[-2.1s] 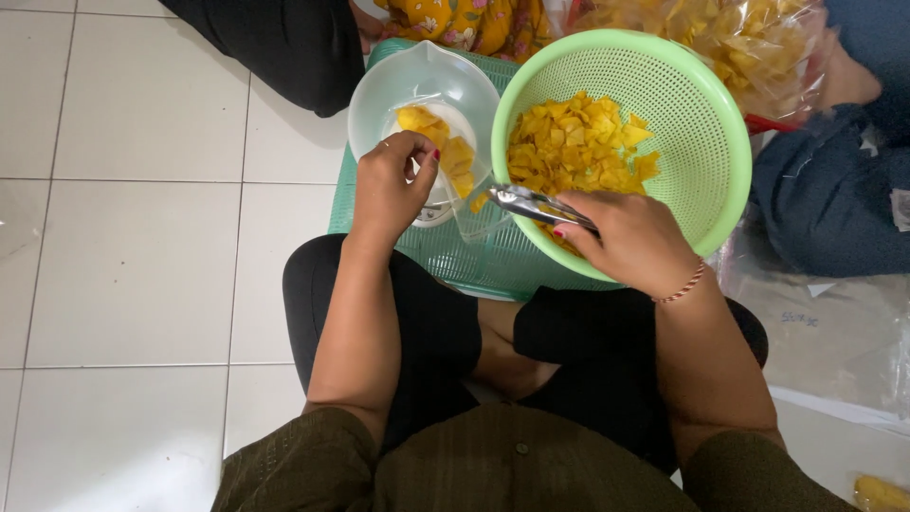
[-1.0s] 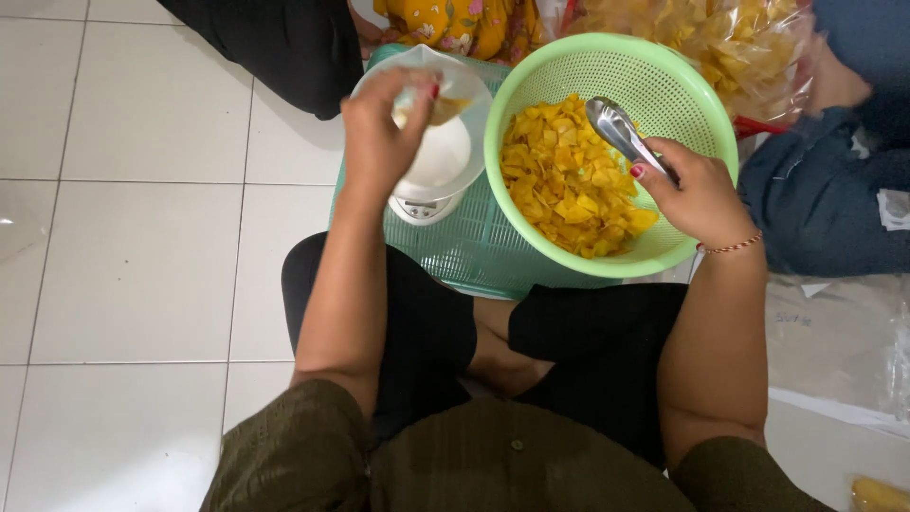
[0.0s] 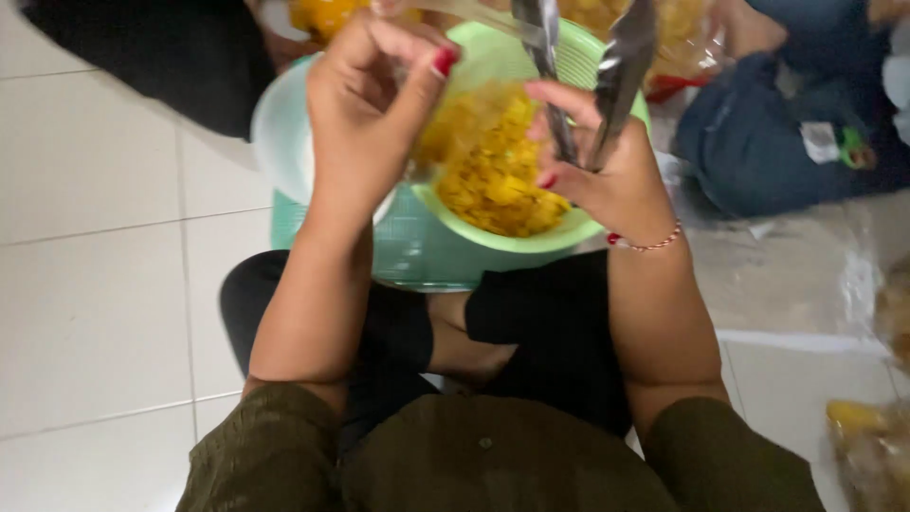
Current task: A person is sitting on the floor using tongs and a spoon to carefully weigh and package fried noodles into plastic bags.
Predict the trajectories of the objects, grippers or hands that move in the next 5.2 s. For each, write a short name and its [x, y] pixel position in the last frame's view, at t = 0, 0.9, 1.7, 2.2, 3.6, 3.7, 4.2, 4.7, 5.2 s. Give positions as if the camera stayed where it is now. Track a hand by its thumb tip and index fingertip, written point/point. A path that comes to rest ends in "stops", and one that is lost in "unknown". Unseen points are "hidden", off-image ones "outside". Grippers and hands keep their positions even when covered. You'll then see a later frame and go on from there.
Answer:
metal tongs: [586, 78] hidden [635, 220] [643, 216] [798, 166] [798, 186] [772, 176] outside [773, 229]
empty clear plastic bag: hidden hidden hidden hidden [631, 44] [576, 92] [489, 116] [414, 137] [414, 137]
empty clear plastic bag: hidden hidden hidden hidden [675, 200] [676, 204] [715, 158] [759, 237] [678, 288]
left hand: [446, 68]/[434, 63] [514, 234]/[517, 229] [518, 233]/[519, 233] [508, 246]/[508, 246] [532, 147]/[453, 46] [542, 119]/[446, 24] [459, 167]/[452, 133] [343, 173]/[327, 141] [347, 169]/[329, 140]

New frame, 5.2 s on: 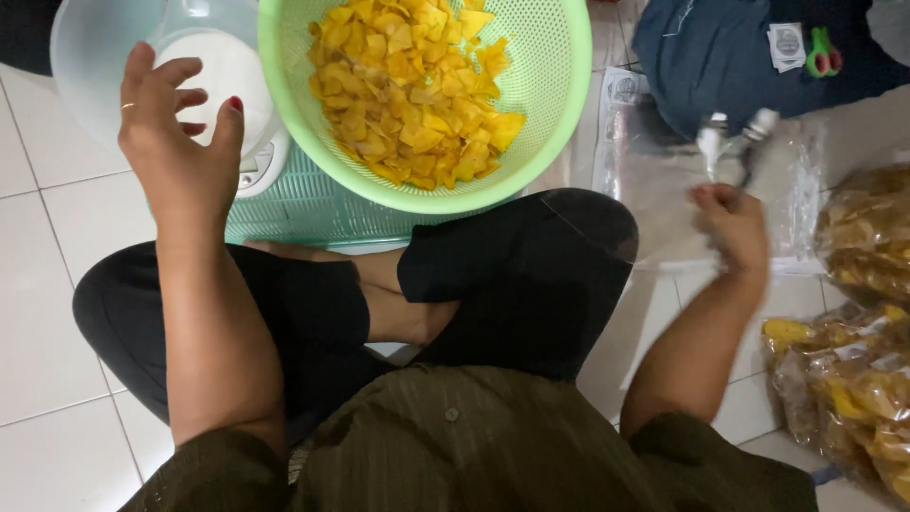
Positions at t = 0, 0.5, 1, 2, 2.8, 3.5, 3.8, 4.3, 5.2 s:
metal tongs: [731, 156] [689, 146] [728, 128] [623, 105] [751, 108] [412, 31] [440, 45] [449, 42] [383, 57]
empty clear plastic bag: [259, 68] [259, 68] [259, 68] [259, 68] [256, 78] [270, 127] [282, 140] [239, 112] [271, 151]
empty clear plastic bag: [633, 225] [606, 254] [615, 207] hidden hidden hidden hidden hidden hidden
left hand: [230, 108]/[192, 69] [408, 187]/[411, 153] [564, 213]/[576, 181] [254, 118]/[236, 81] [233, 57]/outside [324, 157]/[307, 115] [340, 163]/[299, 87] [320, 131]/[306, 138] [349, 172]/[324, 170]
right hand: [700, 196]/[700, 194] [656, 170]/[650, 175] [669, 194]/[668, 145] [603, 138]/[610, 133] [681, 147]/[684, 123] [378, 106]/[367, 58] [376, 108]/[376, 106] [385, 107]/[378, 59] [352, 143]/[361, 141]

